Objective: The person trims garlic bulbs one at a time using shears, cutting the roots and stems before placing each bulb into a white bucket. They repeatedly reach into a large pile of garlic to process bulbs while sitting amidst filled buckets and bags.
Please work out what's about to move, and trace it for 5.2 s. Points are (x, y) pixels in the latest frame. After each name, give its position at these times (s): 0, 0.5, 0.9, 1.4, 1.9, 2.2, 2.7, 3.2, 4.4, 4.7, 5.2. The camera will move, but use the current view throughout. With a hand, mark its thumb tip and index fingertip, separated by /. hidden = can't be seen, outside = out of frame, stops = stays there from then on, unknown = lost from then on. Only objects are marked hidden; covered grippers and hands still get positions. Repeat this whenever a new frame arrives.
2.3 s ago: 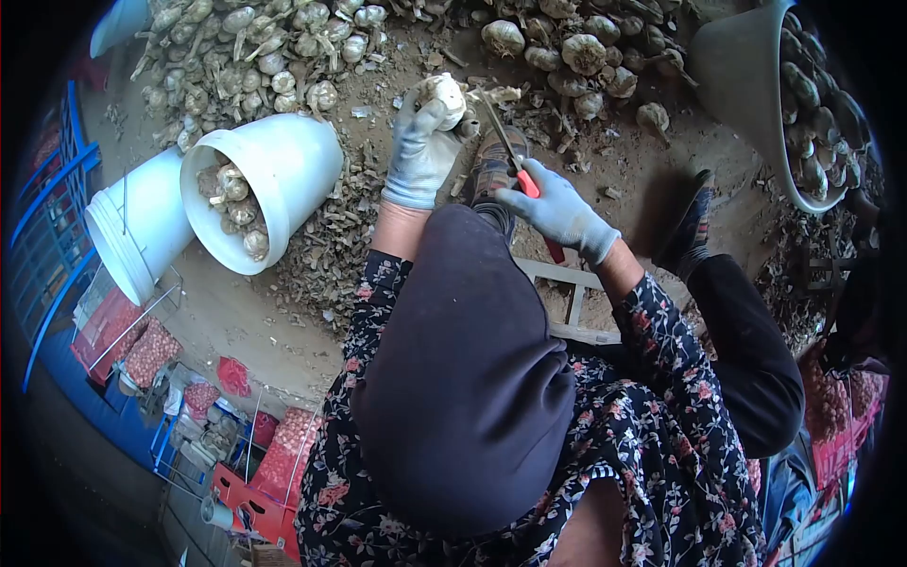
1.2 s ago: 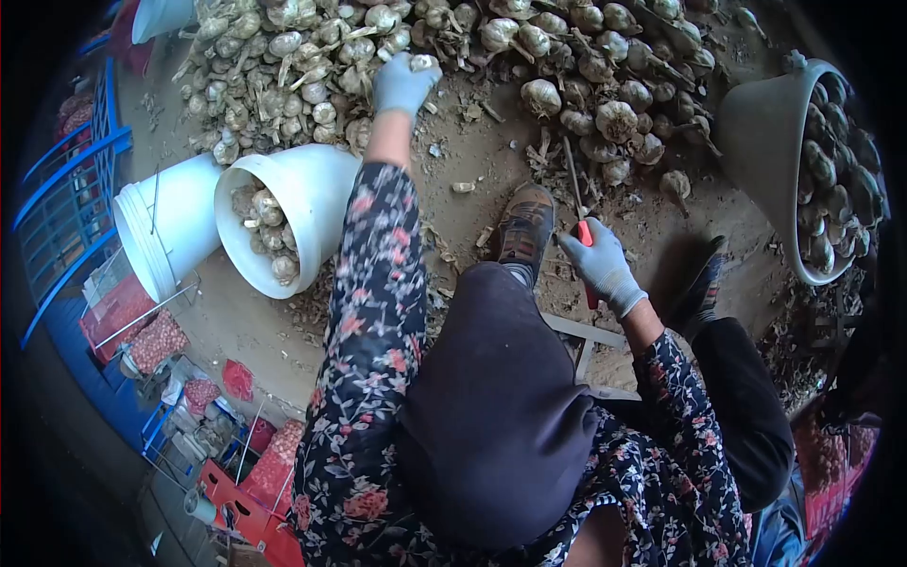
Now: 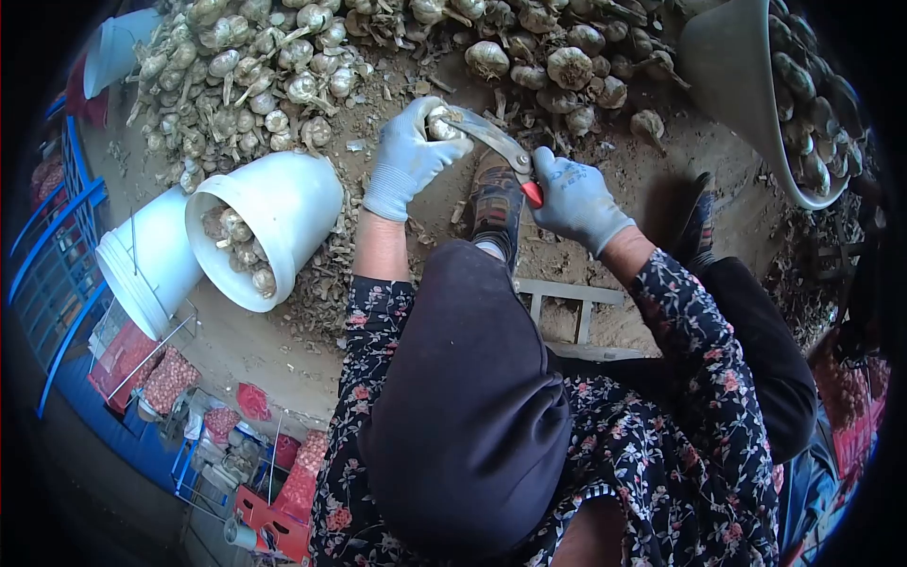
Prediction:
red-handled shears: (520, 163) (558, 225) (544, 217) (585, 202) (543, 163) (558, 176) (534, 195) (535, 197) (557, 222) (573, 222) (584, 198)
garlic bulb: (444, 125) (438, 144) (252, 263) hidden hidden hidden hidden hidden hidden hidden hidden
garlic bulb: (486, 60) (486, 60) (486, 60) (492, 55) (460, 127) (412, 126) (420, 126) (460, 144) (229, 257) (241, 255) (241, 255)
left hand: (459, 144)/(445, 105) (454, 167)/(447, 123) (282, 236)/(257, 230) (513, 72)/(478, 39) (470, 152)/(448, 98) (439, 133)/(400, 109) (438, 137)/(411, 106) (479, 179)/(457, 131) (253, 261)/(207, 271) (467, 99)/(456, 95) (507, 114)/(484, 98)
right hand: (528, 193)/(547, 170) (538, 249)/(563, 231) (530, 245)/(545, 243) (571, 230)/(584, 225) (540, 196)/(549, 177) (544, 206)/(554, 204) (529, 218)/(549, 209) (537, 233)/(553, 197) (544, 256)/(557, 246) (558, 251)/(572, 239) (575, 227)/(594, 211)

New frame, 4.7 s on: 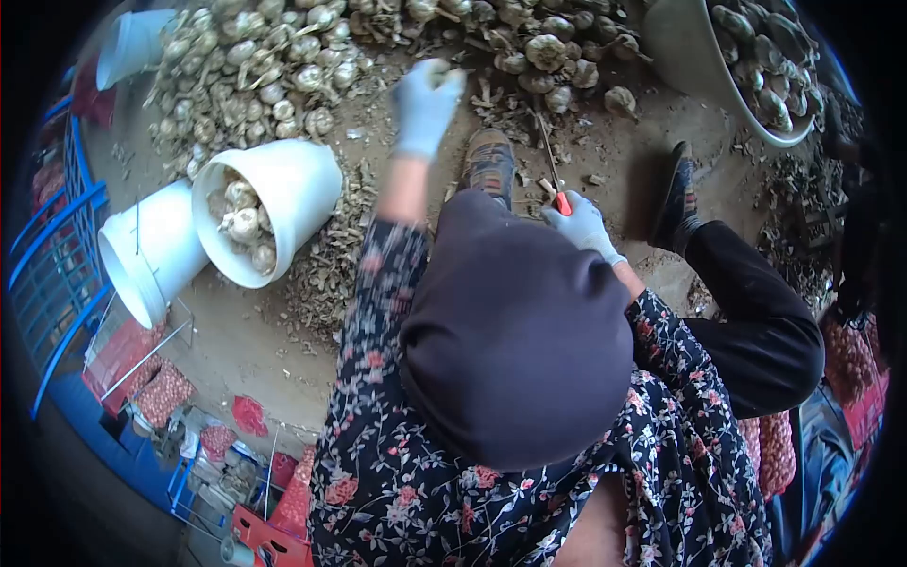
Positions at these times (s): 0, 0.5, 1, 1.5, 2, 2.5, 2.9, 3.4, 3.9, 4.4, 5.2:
red-handled shears: (557, 186) (564, 160) (563, 176) (544, 175) (522, 168) (521, 170) (523, 174) (548, 183) (601, 173) (575, 155) (570, 192)
garlic bulb: hidden (472, 87) (428, 118) (443, 135) (437, 130) (442, 140) (443, 140) (216, 247) hidden hidden hidden
garlic bulb: (546, 52) (546, 52) (546, 52) (546, 52) (546, 52) (546, 52) (546, 52) (546, 52) (557, 56) (510, 86) (477, 111)
left hand: (454, 76)/(445, 76) (490, 92)/(470, 82) (439, 131)/(432, 102) (463, 142)/(425, 119) (457, 151)/(443, 106) (467, 161)/(445, 117) (468, 160)/(442, 116) (235, 231)/(208, 235) (549, 77)/(552, 36) (527, 117)/(499, 61) (492, 132)/(478, 96)
right hand: (545, 211)/(558, 204) (558, 186)/(576, 172) (557, 195)/(572, 194) (542, 200)/(559, 192) (525, 197)/(547, 170) (523, 201)/(547, 180) (525, 201)/(549, 177) (551, 211)/(568, 200) (585, 192)/(600, 194) (571, 186)/(594, 159) (559, 216)/(577, 205)

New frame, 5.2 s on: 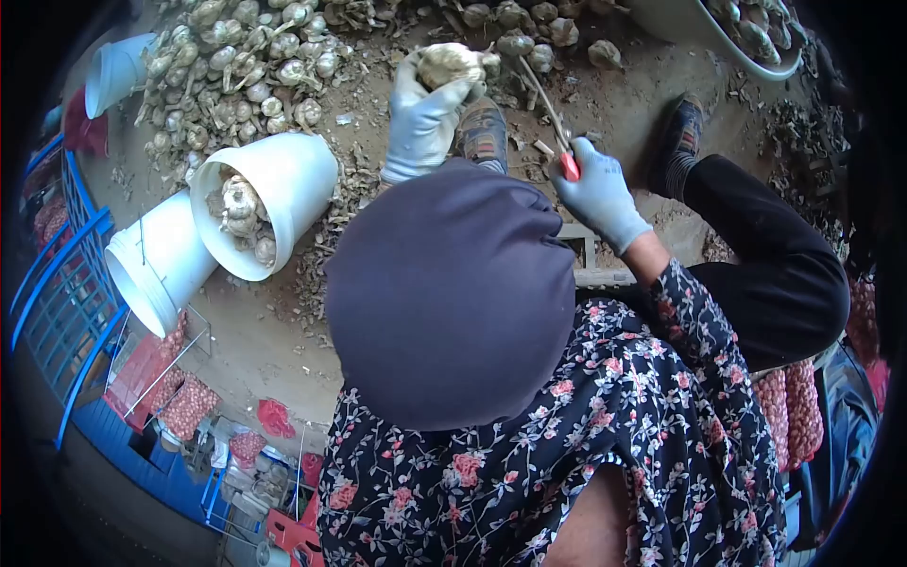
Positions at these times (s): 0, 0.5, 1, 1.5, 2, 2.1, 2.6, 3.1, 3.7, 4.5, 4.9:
red-handled shears: (563, 143) (522, 130) (578, 123) (570, 113) (560, 126) (573, 126) (529, 129) (530, 139) (598, 131) (566, 129) (567, 153)
garlic bulb: (449, 68) (399, 100) hidden hidden hidden hidden hidden hidden hidden hidden hidden
garlic bulb: (514, 44) (514, 44) (514, 44) (500, 51) (496, 79) (486, 70) (448, 84) (222, 251) hidden hidden hidden
garlic bulb: (540, 58) (540, 58) (540, 58) (540, 58) (540, 58) (540, 58) (540, 58) (540, 58) (538, 59) (502, 89) (465, 71)
left hand: (468, 86)/(449, 55) (395, 114)/(378, 95) (388, 69)/(369, 67) (516, 71)/(487, 37) (517, 99)/(489, 57) (510, 91)/(491, 52) (450, 94)/(463, 88) (236, 216)/(216, 225) (537, 74)/(535, 44) (508, 111)/(494, 65) (487, 89)/(464, 56)
right hand: (554, 169)/(571, 157) (516, 160)/(535, 154) (569, 145)/(585, 149) (570, 141)/(588, 128) (566, 157)/(582, 140) (570, 154)/(587, 146) (516, 167)/(516, 160) (524, 175)/(531, 183) (583, 152)/(592, 157) (570, 169)/(585, 146) (559, 183)/(576, 165)

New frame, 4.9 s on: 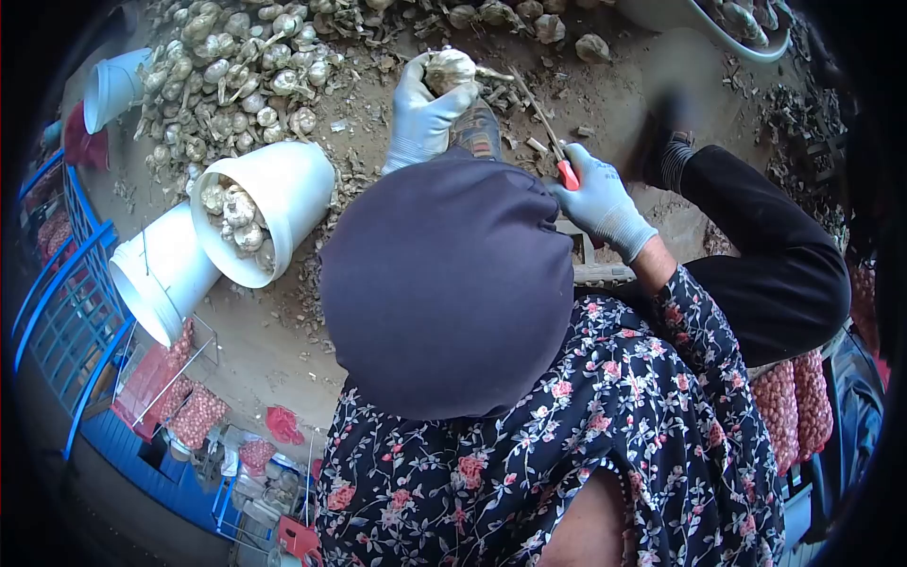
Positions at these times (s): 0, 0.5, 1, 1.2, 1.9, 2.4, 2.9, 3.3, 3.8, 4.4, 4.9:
red-handled shears: (557, 147) (557, 109) (559, 140) (562, 133) (511, 135) (562, 132) (587, 59) (548, 106) (532, 99) (509, 119) (508, 126)
garlic bulb: (449, 72) (455, 98) (464, 122) (466, 121) (419, 87) (208, 263) hidden hidden hidden hidden hidden
garlic bulb: (550, 28) (550, 28) (550, 28) (550, 28) (550, 28) (550, 28) (550, 28) (476, 50) (434, 80) (424, 95) (434, 109)
left hand: (472, 89)/(449, 57) (480, 127)/(462, 73) (490, 156)/(484, 108) (489, 150)/(481, 103) (437, 101)/(415, 68) (213, 254)/(202, 259) (434, 62)/(418, 60) (476, 48)/(486, 41) (443, 105)/(425, 55) (447, 117)/(405, 68) (455, 118)/(424, 81)
right hand: (550, 178)/(567, 159) (568, 132)/(579, 99) (569, 160)/(580, 133) (571, 161)/(584, 141) (502, 169)/(514, 151) (550, 156)/(563, 160) (592, 86)/(608, 80) (538, 142)/(552, 150) (538, 130)/(556, 111) (512, 148)/(535, 115) (520, 159)/(539, 139)

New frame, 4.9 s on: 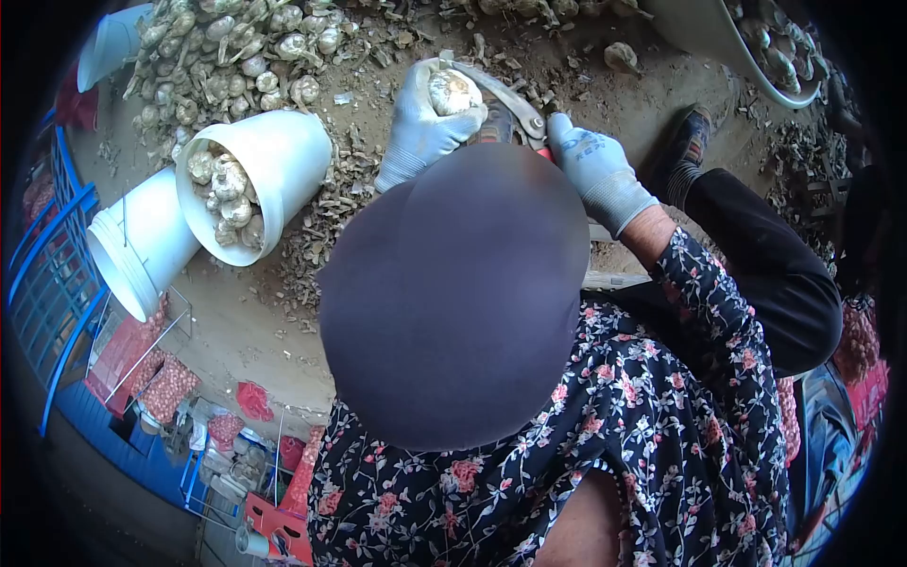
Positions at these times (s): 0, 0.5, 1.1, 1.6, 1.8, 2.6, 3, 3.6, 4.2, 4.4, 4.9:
red-handled shears: (533, 125) (633, 135) (581, 114) (526, 112) (523, 117) (501, 112) (492, 100) (518, 107) (524, 103) (546, 102) (506, 83)
garlic bulb: (619, 57) (619, 57) (521, 39) (460, 58) (441, 64) (415, 89) (425, 85) (432, 86) (441, 94) (429, 87) (279, 147)
left hand: (482, 109)/(453, 64) (189, 214)/(177, 236) (543, 61)/(500, 13) (487, 64)/(448, 45) (465, 67)/(426, 48) (432, 90)/(394, 69) (437, 88)/(412, 55) (454, 83)/(426, 55) (467, 91)/(444, 55) (453, 83)/(423, 54) (268, 174)/(233, 164)
right hand: (541, 160)/(562, 142) (615, 152)/(636, 159) (561, 140)/(570, 151) (502, 147)/(508, 137) (510, 151)/(523, 156) (507, 138)/(527, 129) (494, 130)/(514, 105) (507, 133)/(522, 114) (536, 127)/(548, 111) (543, 122)/(557, 113) (543, 151)/(555, 126)

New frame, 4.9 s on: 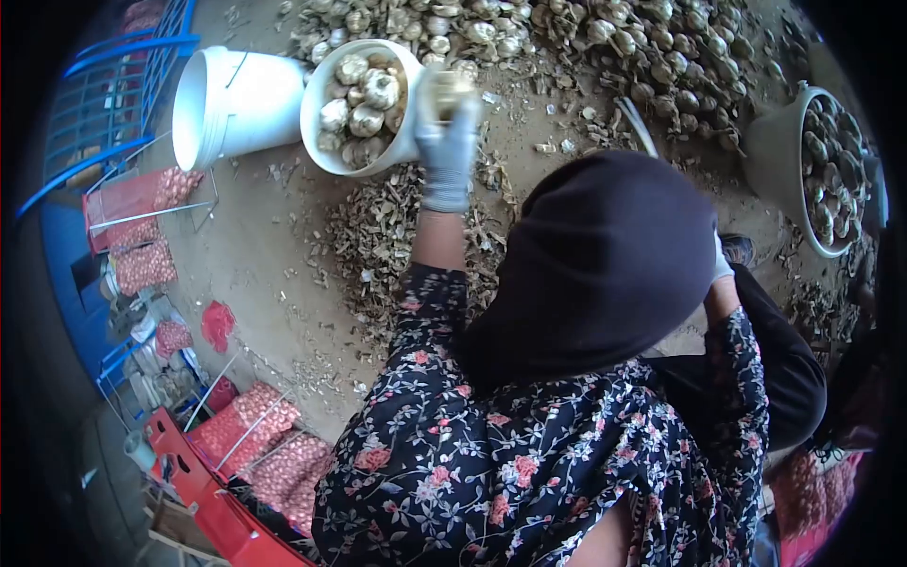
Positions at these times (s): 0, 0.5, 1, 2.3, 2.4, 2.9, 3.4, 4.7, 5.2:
red-handled shears: (652, 150) (805, 193) (634, 79) (665, 108) (675, 120) (657, 116) (669, 131) (665, 143) (659, 139)
garlic bulb: hidden hidden (502, 24) (623, 59) (614, 48) (620, 54) (356, 45) hidden hidden
garlic bulb: hidden hidden hidden hidden hidden hidden hidden (579, 93) (597, 83)
left hand: (467, 96)/(441, 68) (417, 60)/(401, 54) (518, 29)/(500, 15) (632, 76)/(620, 45) (631, 69)/(619, 43) (629, 67)/(619, 49) (352, 43)/(348, 33) (584, 102)/(577, 70) (610, 101)/(589, 68)
right hand: (656, 209)/(669, 197) (782, 225)/(775, 207) (639, 101)/(645, 94) (668, 129)/(679, 121) (674, 138)/(683, 132) (650, 137)/(653, 123) (664, 153)/(667, 149) (664, 159)/(671, 159) (665, 163)/(672, 152)

